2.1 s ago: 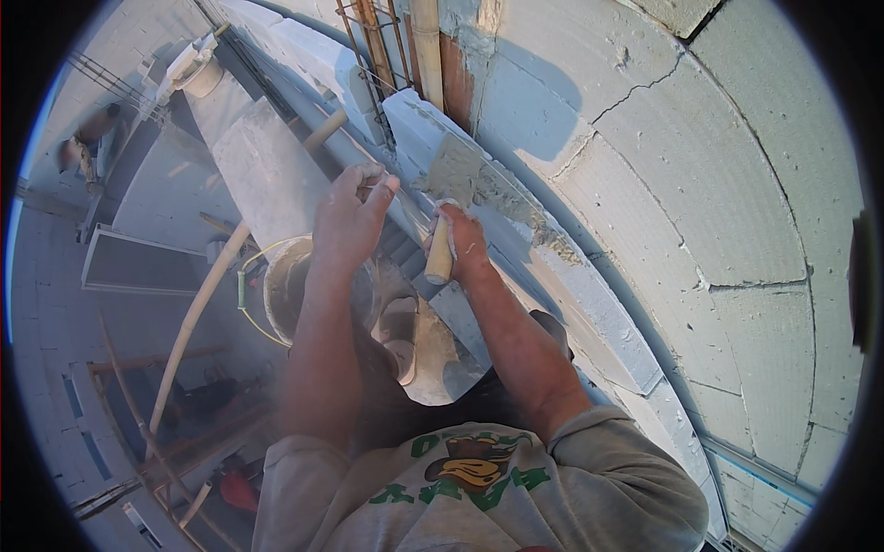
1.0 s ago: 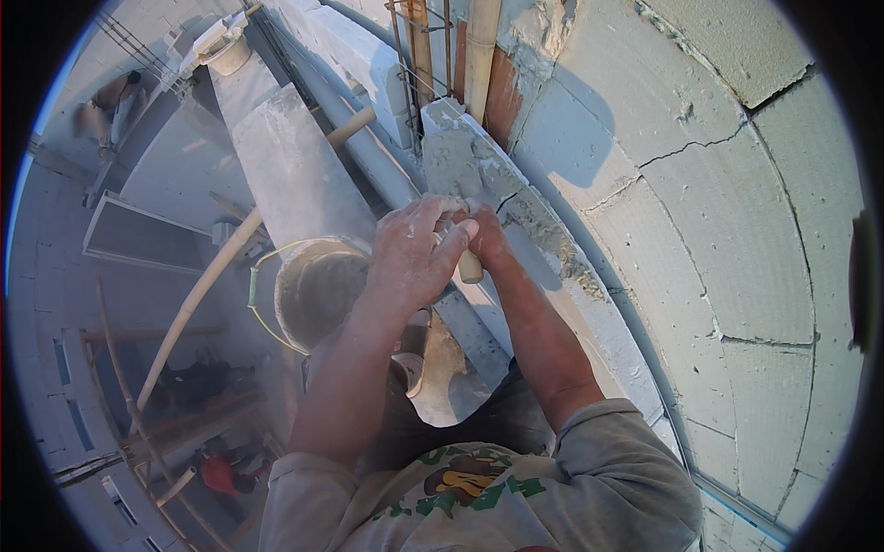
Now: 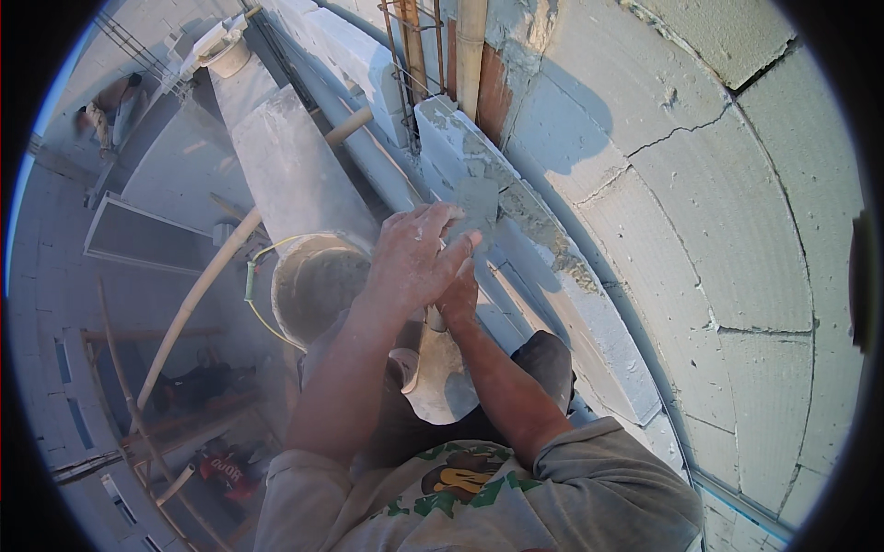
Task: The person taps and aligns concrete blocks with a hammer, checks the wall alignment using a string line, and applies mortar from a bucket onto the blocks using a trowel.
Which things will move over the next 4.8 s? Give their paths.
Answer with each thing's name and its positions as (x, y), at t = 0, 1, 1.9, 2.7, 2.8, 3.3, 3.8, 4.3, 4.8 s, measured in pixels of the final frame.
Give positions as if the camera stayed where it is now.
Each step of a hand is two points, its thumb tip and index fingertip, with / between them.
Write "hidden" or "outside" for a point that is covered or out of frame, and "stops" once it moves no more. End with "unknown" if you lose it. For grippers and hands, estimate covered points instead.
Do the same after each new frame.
wooden-handled mortar trowel: (470, 221) (432, 137) (534, 245) (536, 292) (514, 280) (551, 313) (548, 312) (553, 343) (505, 276)
left hand: (466, 239)/(451, 214) (471, 235)/(457, 210) (489, 244)/(476, 221) (512, 261)/(497, 239) (506, 263)/(492, 238) (502, 249)/(484, 226) (513, 264)/(498, 237) (518, 258)/(501, 230) (509, 257)/(492, 230)
right hand: (437, 261)/(457, 260) (416, 134)/(417, 142) (524, 249)/(534, 260) (535, 300)/(521, 313) (513, 288)/(502, 303) (537, 326)/(534, 331) (532, 320)/(530, 326) (543, 361)/(536, 366) (501, 282)/(490, 292)

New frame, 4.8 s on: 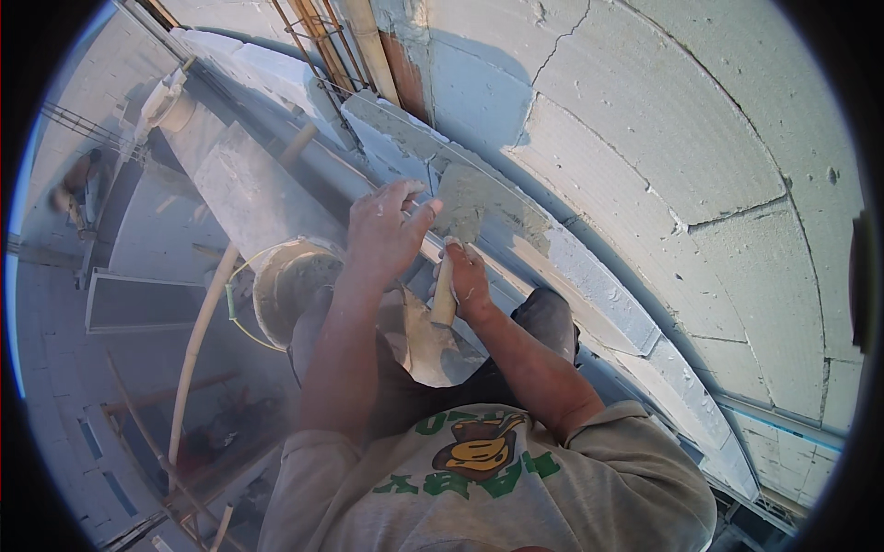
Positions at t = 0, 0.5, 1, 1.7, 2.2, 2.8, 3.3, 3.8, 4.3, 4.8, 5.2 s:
wooden-handled mortar trowel: (457, 235) (423, 164) (407, 189) (388, 172) (366, 185) (392, 153) (382, 142) (414, 232) (323, 298) stops
left hand: (436, 207)/(418, 188) (441, 214)/(424, 190) (440, 216)/(422, 194) (441, 229)/(422, 203) (438, 234)/(419, 206) (424, 249)/(407, 220) (412, 264)/(393, 233) (436, 243)/(415, 222) (409, 209)/(391, 195) (288, 298)/(304, 317) (197, 510)/(213, 510)
right hand: (454, 241)/(448, 254) (392, 204)/(401, 201) (399, 185)/(410, 192) (370, 182)/(385, 188) (390, 206)/(402, 205) (380, 178)/(386, 180) (362, 164)/(367, 171) (407, 270)/(409, 249) (338, 264)/(339, 243) (474, 259)/(487, 258) (544, 225)/(544, 220)

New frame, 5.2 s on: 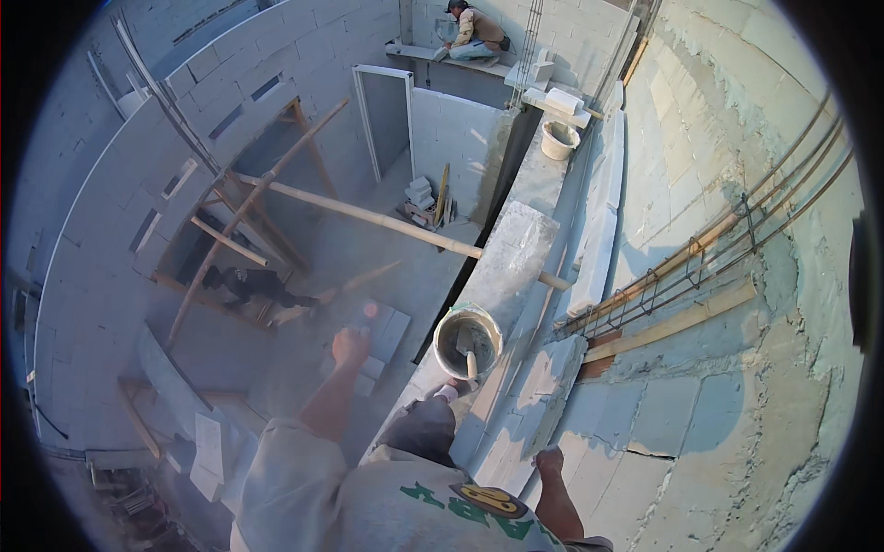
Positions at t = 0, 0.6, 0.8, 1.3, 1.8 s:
left hand: (368, 337)/(363, 339) (317, 467)/(318, 470) (313, 477)/(316, 478) outside outside
right hand: (537, 455)/(539, 455) (506, 447)/(518, 442) (482, 409)/(489, 416) (417, 446)/(429, 448) (303, 399)/(313, 400)

